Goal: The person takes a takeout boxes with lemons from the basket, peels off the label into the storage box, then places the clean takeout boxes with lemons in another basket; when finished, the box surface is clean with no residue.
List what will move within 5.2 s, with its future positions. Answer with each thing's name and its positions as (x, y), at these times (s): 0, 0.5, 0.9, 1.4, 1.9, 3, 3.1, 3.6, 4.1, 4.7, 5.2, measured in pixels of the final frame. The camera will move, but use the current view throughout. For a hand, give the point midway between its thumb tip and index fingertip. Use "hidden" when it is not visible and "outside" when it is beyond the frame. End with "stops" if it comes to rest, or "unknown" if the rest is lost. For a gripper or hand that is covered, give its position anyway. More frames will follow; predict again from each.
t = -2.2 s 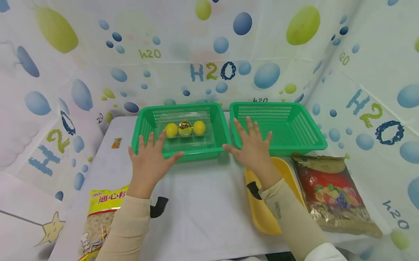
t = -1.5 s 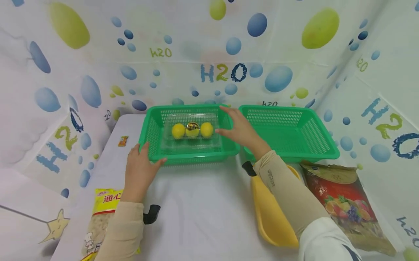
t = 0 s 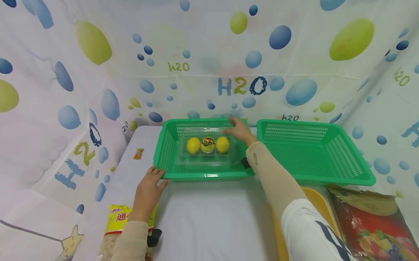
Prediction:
clear plastic takeout box with three lemons: (208, 147) (208, 147) (208, 147) (206, 148) (205, 149) (199, 140) (200, 142) (207, 174) (221, 210) (227, 226) (229, 229)
black and gold label sticker: (208, 141) (208, 141) (208, 141) (206, 144) (204, 144) (201, 132) (201, 134) (208, 165) (222, 203) (227, 223) (228, 225)
right hand: (220, 124) (220, 129) (218, 130) (219, 134) (220, 134) (221, 120) (222, 121) (229, 142) (241, 174) (244, 193) (245, 196)

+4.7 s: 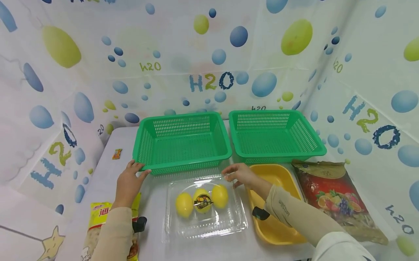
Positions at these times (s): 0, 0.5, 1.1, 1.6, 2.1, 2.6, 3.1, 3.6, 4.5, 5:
black and gold label sticker: (203, 202) (205, 204) (205, 204) (205, 204) (205, 204) (205, 204) (205, 204) (204, 204) (213, 199) (246, 195)
left hand: (142, 167) (142, 167) (142, 166) (156, 172) (172, 207) (178, 226) (178, 231) (178, 229) stops
right hand: (218, 176) (220, 179) (221, 180) (222, 180) (222, 176) (208, 173) (194, 195) (196, 202) (206, 195) (239, 191)

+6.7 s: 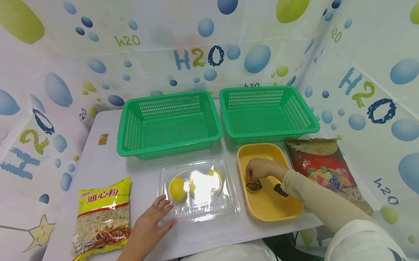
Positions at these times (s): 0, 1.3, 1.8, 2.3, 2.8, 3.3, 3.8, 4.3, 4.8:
black and gold label sticker: (254, 185) (251, 182) (248, 178) stops
right hand: (247, 182) (248, 178) (243, 171) (246, 167) (258, 158) (281, 145) (297, 135) (307, 128) (312, 125)

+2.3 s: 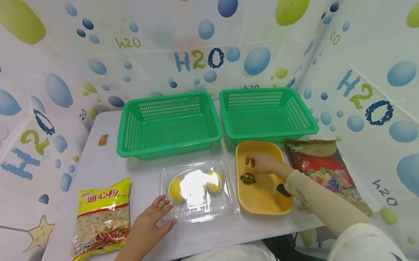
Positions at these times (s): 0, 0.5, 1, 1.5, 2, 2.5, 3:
right hand: (246, 168) (257, 158) (280, 146) (296, 136) (307, 130) (311, 127) (310, 125)

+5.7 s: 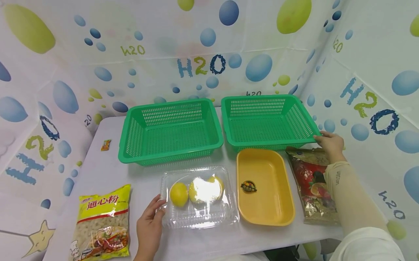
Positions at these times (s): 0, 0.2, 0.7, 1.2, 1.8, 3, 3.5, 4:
clear plastic takeout box with three lemons: (198, 196) (198, 196) (201, 183) (211, 154) (236, 129) (260, 120) (258, 125) (260, 124)
left hand: (159, 203) (158, 204) (156, 190) (166, 156) (197, 125) (236, 114) (238, 117) (238, 119)

